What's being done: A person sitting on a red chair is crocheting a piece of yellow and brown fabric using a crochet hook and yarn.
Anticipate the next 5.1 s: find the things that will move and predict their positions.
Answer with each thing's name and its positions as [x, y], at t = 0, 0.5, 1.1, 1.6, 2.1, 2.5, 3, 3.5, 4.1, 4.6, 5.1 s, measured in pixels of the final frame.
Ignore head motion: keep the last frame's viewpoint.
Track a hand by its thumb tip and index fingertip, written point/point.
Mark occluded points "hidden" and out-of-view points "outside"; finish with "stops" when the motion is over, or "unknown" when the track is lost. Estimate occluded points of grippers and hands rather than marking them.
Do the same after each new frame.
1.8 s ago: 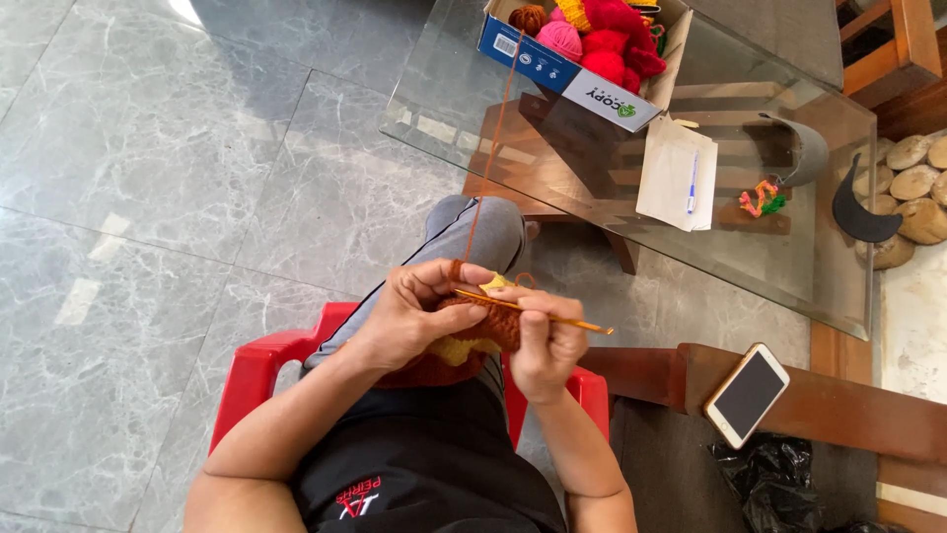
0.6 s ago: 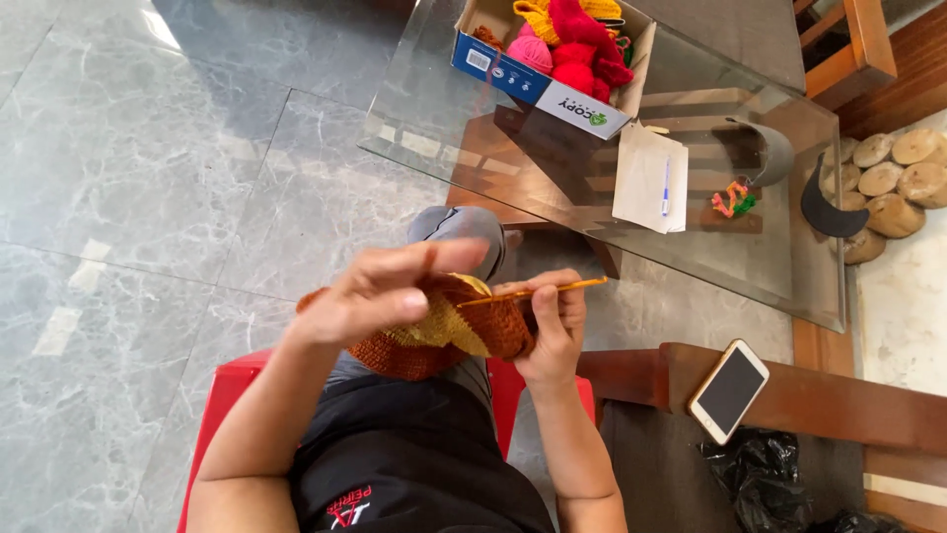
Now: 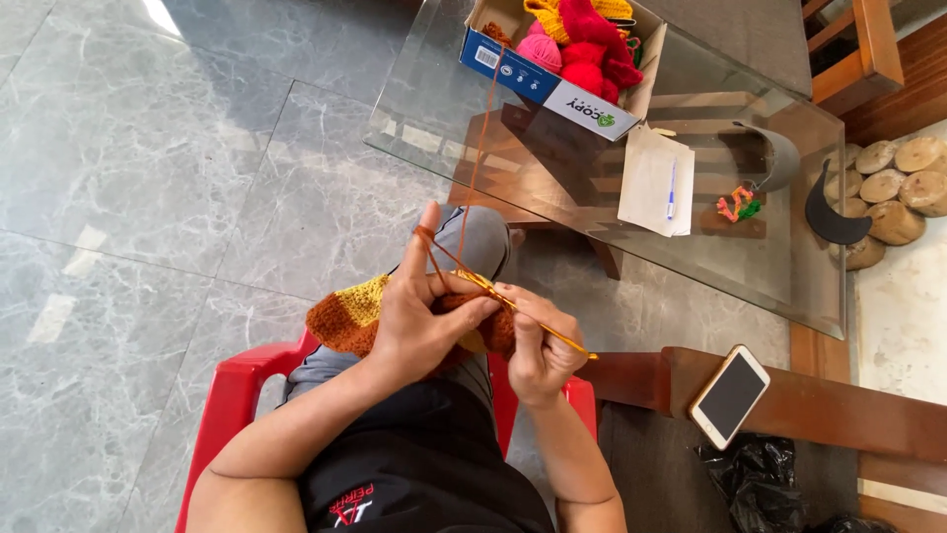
gold crochet hook: [525, 314] [544, 325] [509, 311] [558, 337] [532, 324] [531, 315] [549, 305] [494, 330] [540, 328] [550, 312] [542, 310]
yellow and brown crocheted fabric: [417, 320] [423, 324] [411, 313] [425, 323] [419, 320] [423, 322] [423, 324] [415, 321] [424, 323] [436, 322] [421, 323]
left hand: [494, 305]/[432, 210] [471, 304]/[437, 200] [492, 313]/[452, 227] [470, 311]/[465, 226] [488, 317]/[471, 228] [478, 316]/[474, 239] [463, 310]/[472, 251] [476, 301]/[458, 242] [477, 313]/[475, 273] [430, 257]/[417, 264] [485, 318]/[409, 207]
right hand: [520, 315]/[515, 309] [545, 330]/[538, 321] [496, 318]/[497, 308] [551, 343]/[543, 328] [530, 323]/[525, 318] [538, 323]/[531, 320] [572, 304]/[555, 304] [487, 337]/[489, 332] [556, 337]/[544, 328] [570, 304]/[555, 308] [561, 308]/[550, 312]

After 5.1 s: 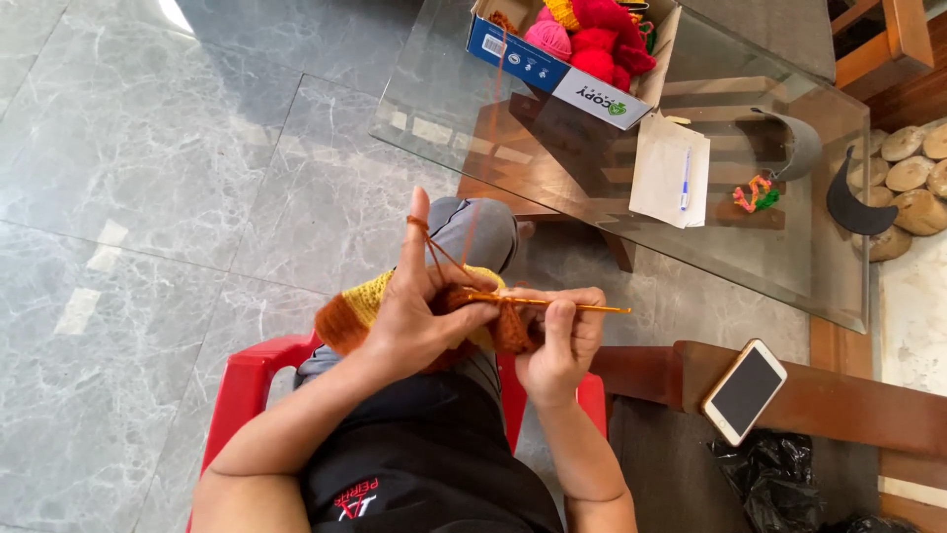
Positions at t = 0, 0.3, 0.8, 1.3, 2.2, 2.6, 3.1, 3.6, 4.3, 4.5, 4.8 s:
gold crochet hook: [549, 303] [515, 310] [584, 341] [572, 318] [515, 308] [514, 309] [508, 311] [594, 328] [548, 306] stops
left hand: [491, 312]/[414, 200] [499, 304]/[422, 216] [454, 290]/[412, 189] [474, 287]/[436, 193] [482, 294]/[481, 237] [484, 302]/[491, 249] [484, 313]/[499, 275] [474, 295]/[475, 271] [463, 292]/[457, 276] [468, 291]/[464, 273] [467, 292]/[465, 274]
right hand: [568, 302]/[557, 306] [515, 312]/[512, 314] [588, 349]/[573, 336] [572, 318]/[562, 313] [504, 300]/[501, 293] [505, 301]/[497, 298] [506, 302]/[500, 298] [606, 333]/[554, 304] [564, 313]/[534, 305] stops

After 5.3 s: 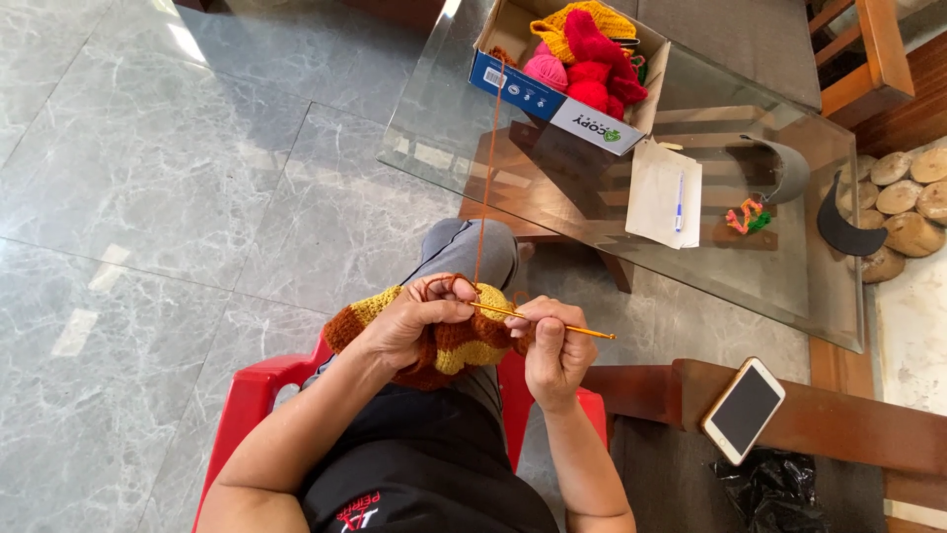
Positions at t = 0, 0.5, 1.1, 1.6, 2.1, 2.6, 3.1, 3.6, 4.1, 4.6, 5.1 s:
gold crochet hook: [540, 320] [538, 329] [507, 313] [528, 309] [532, 320] [548, 329] [538, 332] [519, 321] [539, 310] [540, 312] [525, 369]
left hand: [471, 312]/[472, 293] [465, 304]/[468, 289] [468, 307]/[469, 263] [471, 322]/[440, 222] [494, 323]/[424, 231] [452, 290]/[424, 228] [458, 327]/[458, 253] [480, 330]/[477, 265] [468, 327]/[472, 275] [469, 346]/[482, 284] [467, 332]/[465, 270]
right hand: [553, 323]/[526, 320] [547, 336]/[521, 324] [498, 318]/[495, 305] [533, 312]/[518, 304] [537, 330]/[524, 315] [568, 335]/[537, 327] [543, 339]/[522, 325] [502, 325]/[507, 314] [565, 305]/[544, 309] [569, 304]/[548, 309] [512, 364]/[491, 335]

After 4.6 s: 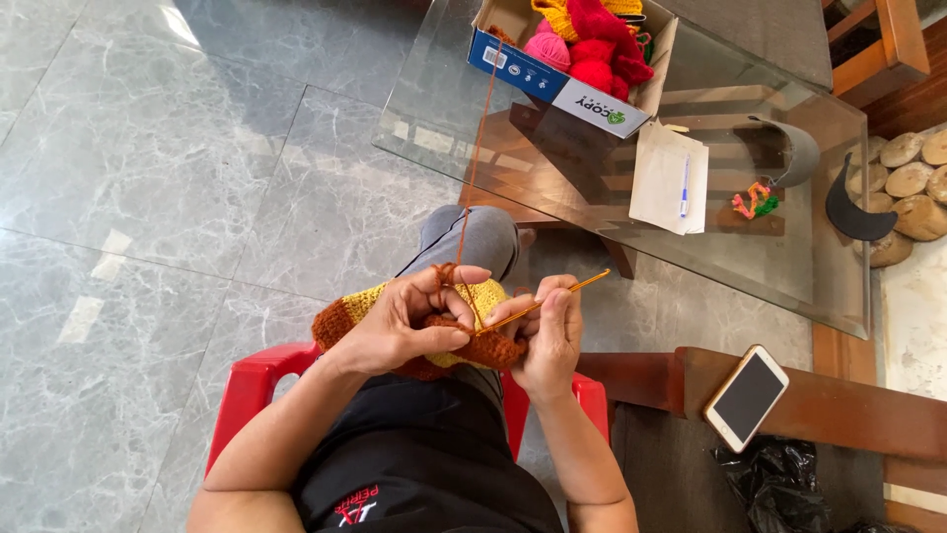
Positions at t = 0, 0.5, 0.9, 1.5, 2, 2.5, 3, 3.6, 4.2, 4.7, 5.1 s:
gold crochet hook: [542, 302] [526, 361] [521, 353] [539, 316] [553, 312] [505, 315] [555, 330] [500, 321] [550, 343] [519, 324] [544, 314]
left hand: [468, 338]/[482, 273] [466, 322]/[464, 259] [449, 309]/[453, 270] [477, 317]/[477, 287] [467, 347]/[434, 209] [486, 316]/[424, 221] [467, 319]/[448, 220] [488, 325]/[456, 232] [447, 315]/[466, 266] [493, 330]/[475, 227] [448, 276]/[425, 227]
right hand: [572, 293]/[550, 299] [513, 356]/[492, 326] [498, 359]/[502, 340] [548, 321]/[530, 313] [570, 311]/[552, 311] [492, 323]/[495, 318] [567, 337]/[548, 330] [488, 335]/[492, 328] [557, 349]/[544, 337] [523, 326]/[515, 319] [550, 308]/[536, 312]

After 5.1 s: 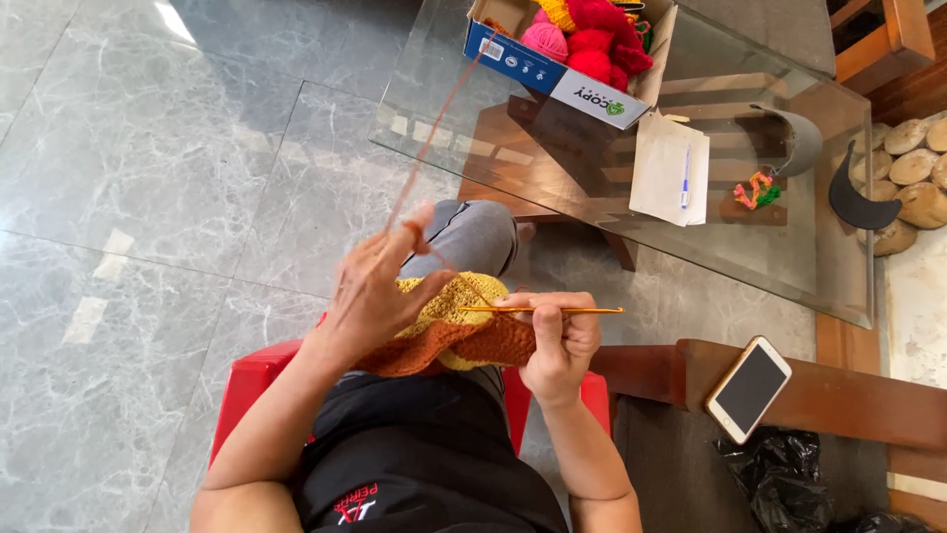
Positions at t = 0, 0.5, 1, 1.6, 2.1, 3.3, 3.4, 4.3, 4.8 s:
gold crochet hook: [543, 309] [501, 327] [525, 300] [544, 298] [490, 336] [542, 315] [544, 314] [545, 338] [517, 315]
yellow and brown crocheted fabric: [441, 324] [423, 316] [429, 320] [428, 322] [427, 319] [438, 322] [434, 322] [428, 322] [416, 316]
left hand: [445, 272]/[421, 223] [473, 332]/[448, 234] [460, 298]/[462, 246] [459, 298]/[464, 264] [467, 307]/[461, 250] [459, 306]/[447, 214] [469, 332]/[439, 206] [463, 313]/[428, 212] [488, 314]/[454, 223]
right hand: [549, 303]/[535, 307] [488, 325]/[495, 329] [529, 302]/[528, 294] [567, 294]/[553, 295] [480, 335]/[477, 333] [559, 311]/[552, 314] [564, 312]/[556, 314] [549, 347]/[544, 338] [512, 317]/[520, 315]

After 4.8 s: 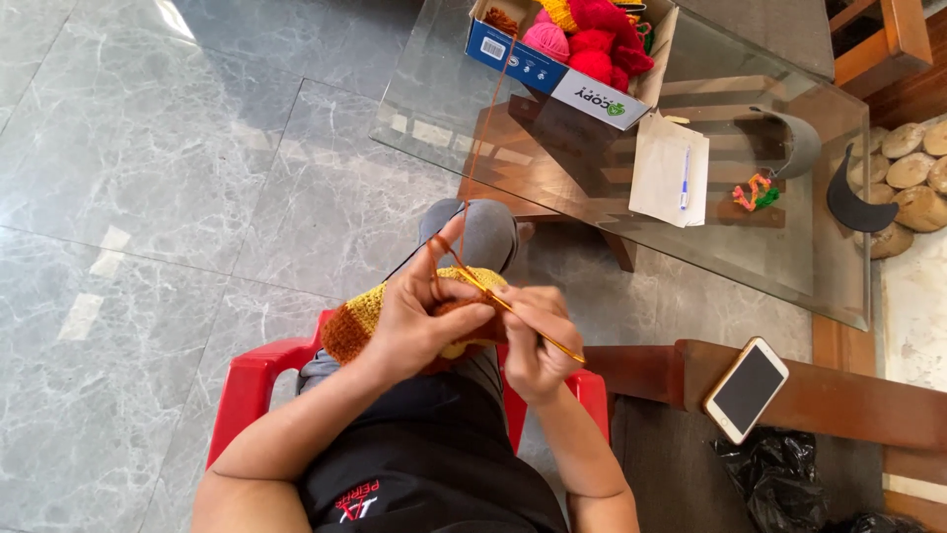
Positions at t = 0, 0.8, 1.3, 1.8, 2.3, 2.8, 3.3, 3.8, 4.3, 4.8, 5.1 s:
gold crochet hook: [518, 314] [546, 342] [551, 308] [522, 305] [542, 299] [494, 331] [547, 329] [547, 303] [549, 303] [513, 306] [507, 306]
yellow and brown crocheted fabric: [417, 314] [429, 323] [424, 319] [427, 318] [430, 320] [430, 319] [427, 320] [454, 318] [453, 321] [418, 315] [424, 320]
left hand: [489, 312]/[456, 221] [447, 314]/[464, 226] [481, 311]/[471, 228] [470, 315]/[466, 238] [461, 309]/[467, 252] [465, 305]/[463, 247] [463, 306]/[466, 263] [449, 286]/[437, 282] [400, 309]/[418, 279] [483, 295]/[408, 204] [469, 307]/[426, 205]
right hand: [514, 315]/[521, 313] [545, 349]/[544, 339] [562, 311]/[557, 308] [519, 311]/[516, 310] [564, 293]/[555, 294] [486, 334]/[486, 336] [561, 339]/[554, 335] [570, 293]/[561, 295] [568, 296]/[564, 295] [503, 304]/[508, 303] [506, 318]/[503, 319]

